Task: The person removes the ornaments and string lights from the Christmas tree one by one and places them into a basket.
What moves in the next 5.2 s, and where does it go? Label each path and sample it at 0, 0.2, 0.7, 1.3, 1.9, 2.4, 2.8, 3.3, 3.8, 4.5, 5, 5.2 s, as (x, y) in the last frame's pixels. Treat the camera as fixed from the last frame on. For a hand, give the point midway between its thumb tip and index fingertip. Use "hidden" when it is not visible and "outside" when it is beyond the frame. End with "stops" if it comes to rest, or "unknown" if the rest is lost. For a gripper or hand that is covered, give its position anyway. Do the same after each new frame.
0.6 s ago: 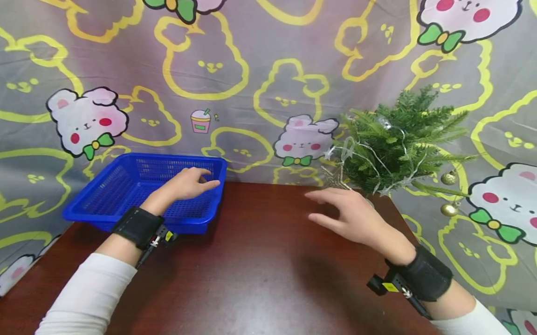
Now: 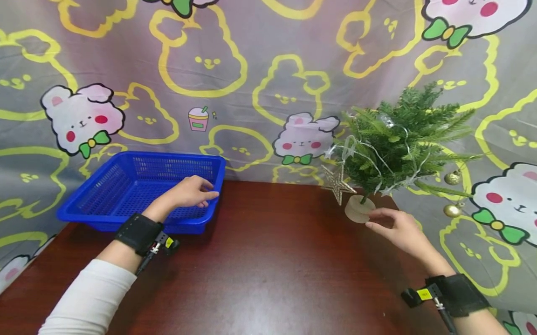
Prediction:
small Christmas tree: (393, 152) (393, 152) (393, 152) (392, 150) (392, 150) (391, 151) (388, 152) (384, 153) (377, 154) (361, 153) (349, 152) (343, 152)
gold star ornament: (337, 184) (337, 184) (337, 184) (337, 184) (337, 184) (335, 186) (334, 188) (325, 192) (320, 194) (302, 195) (292, 195) (286, 195)
smooth gold ball ornament: (451, 211) (451, 211) (451, 211) (451, 211) (451, 211) (450, 213) (448, 213) (445, 216) (439, 219) (420, 218) (408, 218) (402, 217)
right hand: (368, 220) (375, 215) (373, 205) (368, 202) (367, 203) (365, 205) (364, 206) (358, 209) (352, 212) (340, 211) (329, 213) (325, 212)

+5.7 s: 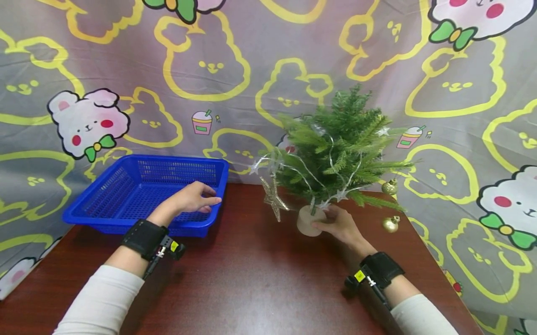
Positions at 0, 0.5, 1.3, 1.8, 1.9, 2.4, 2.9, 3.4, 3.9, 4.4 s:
small Christmas tree: (333, 156) (323, 155) (311, 156) (306, 156) stops
gold star ornament: (273, 198) (261, 199) (248, 199) (243, 198) stops
smooth gold ball ornament: (390, 224) (379, 227) (361, 231) (353, 232) (352, 233) (348, 235) stops
right hand: (317, 218) (309, 218) (297, 220) (294, 221) (294, 220) (293, 221) (304, 220) (362, 192) (387, 139) (378, 129)

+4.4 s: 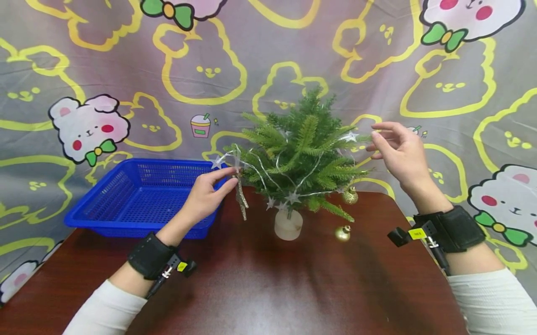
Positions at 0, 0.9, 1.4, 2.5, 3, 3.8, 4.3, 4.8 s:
gold star ornament: (241, 197) (236, 204) (234, 204) (234, 187) (233, 175) (221, 168) (192, 172) (165, 175)
left hand: (236, 174) (236, 172) (235, 167) (228, 147) (227, 132) (215, 125) (184, 128) (158, 137)

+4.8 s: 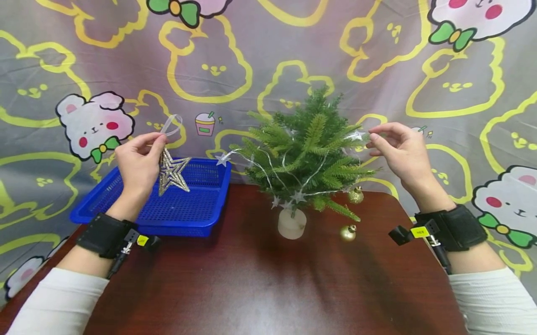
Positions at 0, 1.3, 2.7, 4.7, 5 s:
gold star ornament: (170, 173) (158, 192) (168, 207) hidden (171, 214)
left hand: (163, 135) (147, 164) (155, 193) unknown

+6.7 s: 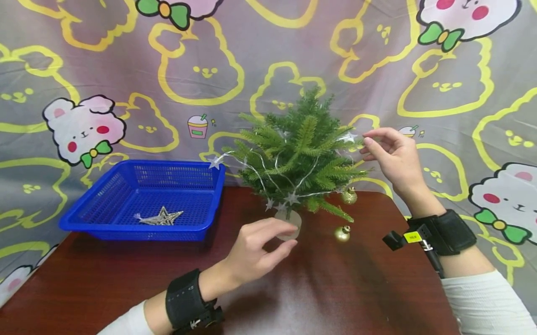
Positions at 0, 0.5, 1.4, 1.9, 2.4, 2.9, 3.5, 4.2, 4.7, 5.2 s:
smooth gold ball ornament: (341, 234) (341, 234) (341, 234) (342, 236) (336, 234) (328, 231) hidden hidden hidden (323, 228)
left hand: (296, 236) (326, 233) (350, 238) (350, 237) (345, 233) (340, 226) (339, 223) (343, 221) (342, 218) (338, 219)
right hand: (363, 139) (369, 136) (361, 154) (351, 161) (351, 163) (352, 164) (352, 165) (351, 165) (352, 166) (353, 170)

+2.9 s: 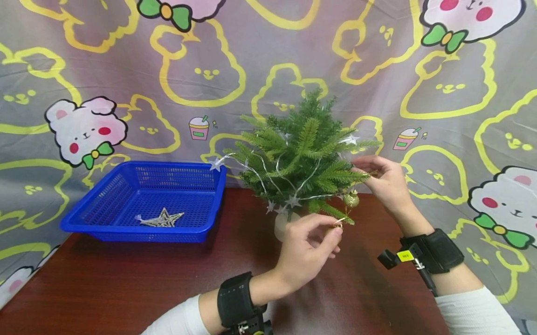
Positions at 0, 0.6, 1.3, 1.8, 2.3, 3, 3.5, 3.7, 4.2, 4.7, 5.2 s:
smooth gold ball ornament: (330, 234) hidden hidden hidden (324, 231) (308, 231) (306, 231) (303, 233) (298, 233) (290, 231) (296, 234)
left hand: (342, 229) (341, 227) (345, 225) (344, 221) (340, 223) (325, 223) (322, 223) (320, 225) (316, 224) (307, 223) (316, 226)
right hand: (354, 166) (354, 167) (354, 167) (354, 169) (355, 172) (357, 178) stops

